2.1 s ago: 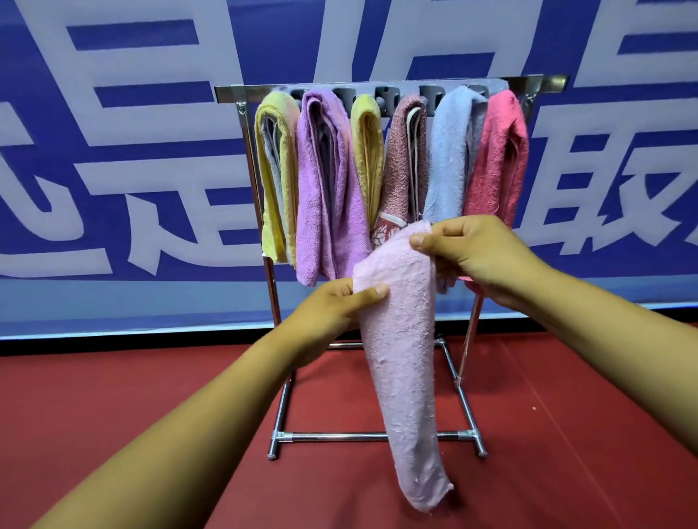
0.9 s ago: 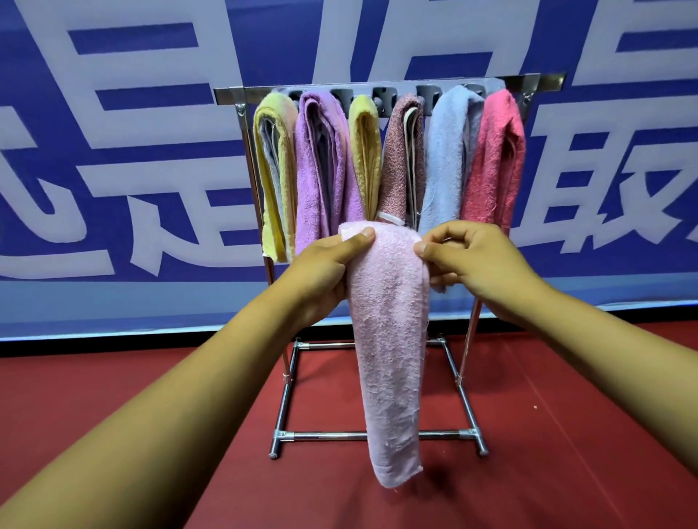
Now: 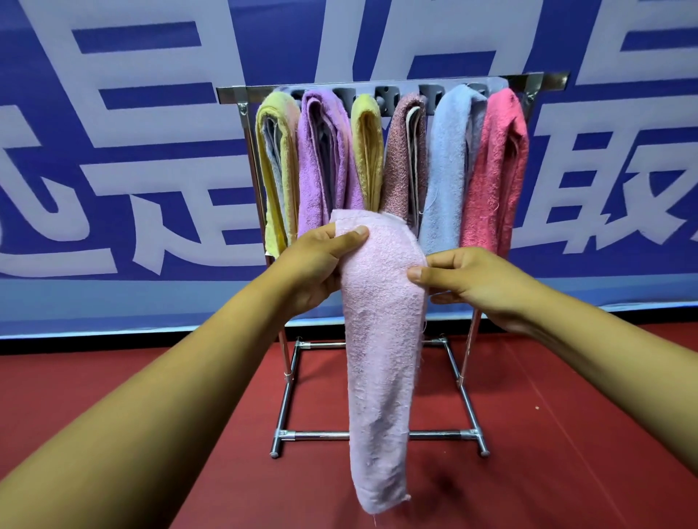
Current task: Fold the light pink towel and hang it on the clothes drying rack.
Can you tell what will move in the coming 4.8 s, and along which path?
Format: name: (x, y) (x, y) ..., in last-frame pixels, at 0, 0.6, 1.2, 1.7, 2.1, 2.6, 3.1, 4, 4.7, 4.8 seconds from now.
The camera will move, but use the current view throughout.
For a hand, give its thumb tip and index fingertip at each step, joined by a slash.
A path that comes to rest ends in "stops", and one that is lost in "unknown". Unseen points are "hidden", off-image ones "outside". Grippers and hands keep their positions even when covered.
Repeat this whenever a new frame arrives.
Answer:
light pink towel: (382, 344) (398, 351) (394, 348) (386, 343) (397, 341) (390, 343) (392, 352) (390, 349) (378, 341) (378, 345)
left hand: (367, 230)/(377, 228) (379, 287)/(386, 260) (376, 271)/(394, 268) (365, 249)/(378, 241) (369, 251)/(382, 235) (372, 266)/(385, 235) (387, 297)/(385, 269) (366, 260)/(382, 255) (369, 271)/(385, 253) (369, 272)/(386, 256)
right hand: (406, 276)/(400, 286) (406, 256)/(417, 271) (422, 241)/(414, 242) (411, 275)/(397, 272) (414, 254)/(423, 252) (416, 261)/(415, 264) (412, 256)/(392, 268) (406, 267)/(422, 257) (413, 272)/(410, 260) (411, 268)/(404, 257)

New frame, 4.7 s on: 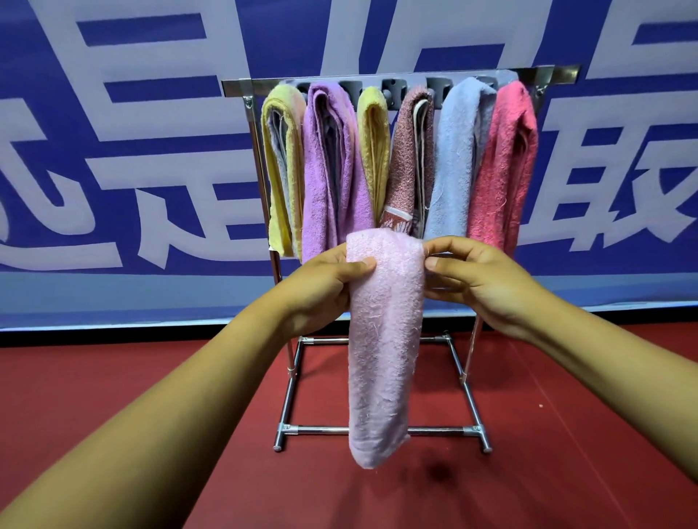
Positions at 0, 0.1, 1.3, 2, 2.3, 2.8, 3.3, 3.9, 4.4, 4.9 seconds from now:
light pink towel: (384, 336) (383, 340) (391, 336) (400, 332) (402, 329) (387, 342) (406, 330) (391, 336) (392, 329) (394, 340)
left hand: (375, 265)/(391, 248) (375, 267)/(392, 250) (378, 253)/(388, 242) (380, 278)/(381, 249) (379, 258)/(389, 243) (374, 261)/(386, 242) (382, 281)/(386, 243) (374, 279)/(375, 230) (381, 278)/(378, 230) (382, 272)/(371, 256)
right hand: (420, 266)/(417, 255) (418, 262)/(411, 251) (418, 263)/(417, 265) (418, 251)/(428, 261) (420, 247)/(429, 253) (420, 271)/(416, 263) (440, 262)/(424, 262) (429, 282)/(419, 279) (423, 270)/(429, 277) (418, 275)/(432, 270)

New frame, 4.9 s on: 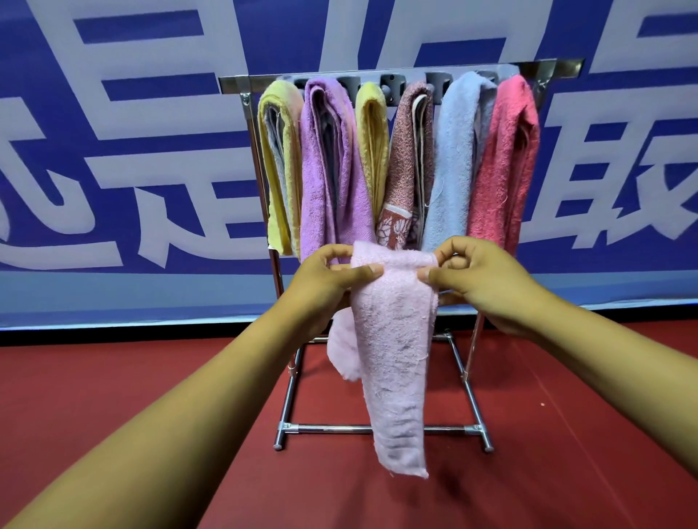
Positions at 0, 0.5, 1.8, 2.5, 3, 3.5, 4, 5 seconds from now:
light pink towel: (392, 340) (416, 363) (397, 344) (411, 350) (402, 344) (394, 348) (400, 336) (389, 331)
left hand: (380, 271)/(369, 255) (397, 307)/(381, 240) (385, 276)/(368, 228) (398, 282)/(413, 285) (388, 265)/(399, 271) (386, 259)/(401, 259) (384, 266)/(393, 264) (395, 271)/(412, 237)
right hand: (416, 274)/(430, 269) (427, 268)/(452, 248) (420, 277)/(434, 234) (431, 264)/(433, 230) (422, 277)/(430, 221) (419, 268)/(431, 274) (419, 261)/(432, 257) (439, 283)/(417, 243)

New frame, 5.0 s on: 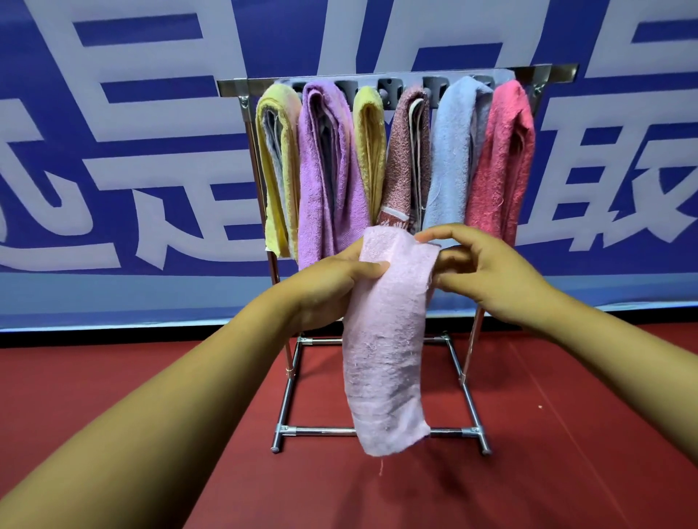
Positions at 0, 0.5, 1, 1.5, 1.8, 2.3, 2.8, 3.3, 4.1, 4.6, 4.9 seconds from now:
light pink towel: (385, 333) (386, 345) (385, 344) (402, 328) (416, 329) (443, 320) (492, 236) (507, 200) (496, 151) (487, 159) (485, 163)
left hand: (391, 273)/(408, 240) (398, 275)/(412, 262) (408, 264)/(426, 267) (407, 265)/(427, 269) (402, 287)/(408, 300) (422, 272)/(427, 288) (489, 183)/(481, 204) (498, 154)/(502, 173) (499, 67)/(495, 78) (480, 66)/(484, 67) (482, 73)/(490, 71)
right hand: (435, 285)/(413, 246) (415, 273)/(414, 267) (427, 286)/(388, 261) (427, 273)/(440, 270) (424, 280)/(433, 279) (444, 261)/(459, 274) (500, 176)/(475, 193) (530, 162)/(541, 174) (533, 73)/(532, 71) (524, 77)/(530, 68) (524, 102)/(527, 95)

